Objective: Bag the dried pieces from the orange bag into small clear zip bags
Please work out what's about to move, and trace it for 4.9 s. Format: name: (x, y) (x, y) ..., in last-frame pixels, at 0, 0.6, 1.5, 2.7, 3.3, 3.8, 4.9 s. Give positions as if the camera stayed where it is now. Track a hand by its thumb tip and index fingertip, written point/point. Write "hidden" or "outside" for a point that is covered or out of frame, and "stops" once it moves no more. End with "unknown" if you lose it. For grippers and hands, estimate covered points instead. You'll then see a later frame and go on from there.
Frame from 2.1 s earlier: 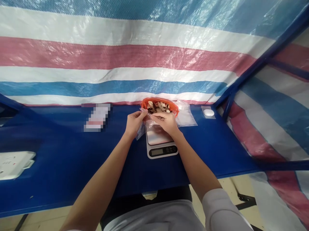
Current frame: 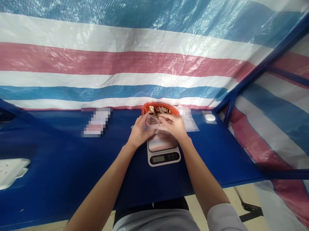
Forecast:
bunch of pale dried slices: hidden hidden hidden (170, 117) (171, 114) (169, 112) (156, 120)
left hand: (155, 129)/(150, 112) (154, 129)/(150, 111) (154, 123)/(146, 111) (156, 122)/(150, 111) (155, 122)/(150, 112) (156, 123)/(150, 113) (160, 130)/(154, 115)
right hand: (159, 118)/(157, 116) (151, 121)/(152, 127) (156, 117)/(153, 116) (169, 120)/(170, 121) (170, 114)/(169, 117) (169, 112)/(165, 111) (157, 123)/(151, 123)

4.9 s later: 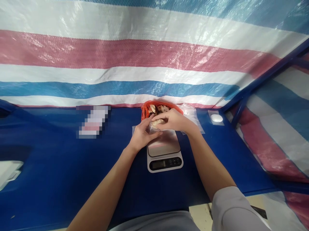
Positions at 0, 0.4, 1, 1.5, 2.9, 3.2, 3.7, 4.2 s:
small clear zip bag: (152, 128) (151, 126) (149, 125) (148, 126) (146, 120) stops
bunch of pale dried slices: (157, 122) (155, 123) (153, 124) (151, 124) hidden hidden hidden hidden
left hand: (162, 133)/(156, 115) (160, 131)/(154, 113) (158, 129)/(151, 111) (158, 130)/(151, 111) (151, 124)/(146, 112) stops

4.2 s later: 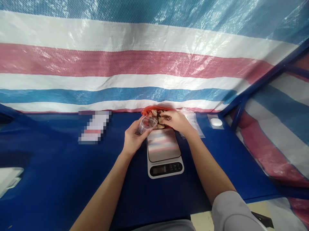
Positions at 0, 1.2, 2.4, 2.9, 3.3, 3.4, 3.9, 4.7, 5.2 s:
small clear zip bag: (147, 125) (141, 123) (146, 126) (147, 130) (146, 130) (146, 130) (142, 124) (135, 123) (136, 124)
bunch of pale dried slices: hidden (154, 116) (154, 119) (149, 126) hidden hidden hidden hidden hidden
left hand: (151, 129)/(146, 117) (147, 126)/(142, 117) (152, 131)/(148, 118) (155, 133)/(150, 118) (155, 133)/(151, 119) (155, 133)/(151, 119) (148, 127)/(142, 116) (142, 123)/(136, 114) (142, 124)/(136, 114)
right hand: (162, 120)/(158, 117) (149, 111)/(153, 114) (156, 118)/(152, 115) (152, 125)/(151, 130) unknown

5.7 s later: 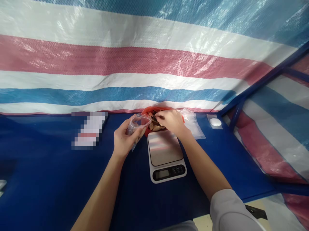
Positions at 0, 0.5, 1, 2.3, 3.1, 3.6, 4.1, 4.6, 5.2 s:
small clear zip bag: (138, 126) (138, 126) (138, 126) (145, 132) (143, 131) (145, 132) (144, 137) (148, 137) (153, 138)
bunch of brown dried pieces: hidden hidden hidden (149, 129) (150, 127) (152, 129) (152, 133) (153, 136) hidden
left hand: (144, 127)/(138, 116) (144, 127)/(138, 116) (144, 127)/(138, 116) (155, 135)/(151, 123) (153, 134)/(150, 123) (154, 136)/(151, 125) (156, 138)/(152, 126) (157, 145)/(152, 125) (161, 143)/(159, 126)
right hand: (158, 116)/(156, 117) (155, 120)/(152, 121) (155, 121)/(152, 120) (152, 126)/(149, 131) (154, 128)/(149, 127) (158, 129)/(150, 128) unknown

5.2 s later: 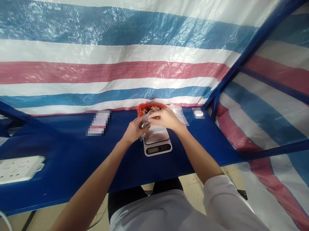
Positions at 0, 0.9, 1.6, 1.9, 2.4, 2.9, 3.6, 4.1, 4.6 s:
small clear zip bag: (145, 125) (151, 123) (156, 125) stops
left hand: (150, 127)/(148, 116) (149, 116)/(149, 117) (149, 129)/(151, 121) (142, 127)/(143, 120) (136, 135)/(135, 127) stops
right hand: (149, 120)/(147, 120) (158, 118)/(157, 118) (165, 121)/(164, 122) (170, 119)/(168, 120) (172, 129)/(171, 125) (172, 130)/(170, 124) unknown

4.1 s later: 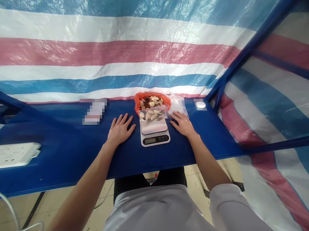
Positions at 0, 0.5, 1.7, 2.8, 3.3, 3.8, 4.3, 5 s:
small clear zip bag: (153, 115) (153, 115) (148, 112) (138, 110) (139, 110) (138, 111) (133, 108) (132, 107)
left hand: (134, 125)/(132, 116) (134, 124)/(133, 116) (148, 117)/(146, 103) (138, 110)/(140, 107) (137, 110)/(140, 108) (137, 111)/(140, 106) (133, 109)/(134, 102) (133, 108)/(134, 102)
right hand: (171, 121)/(169, 115) (171, 121)/(170, 115) (153, 105)/(151, 103) (145, 108)/(147, 110) (150, 105)/(146, 110) (152, 101)/(146, 101) (153, 98)/(147, 99) (148, 97)/(143, 98)

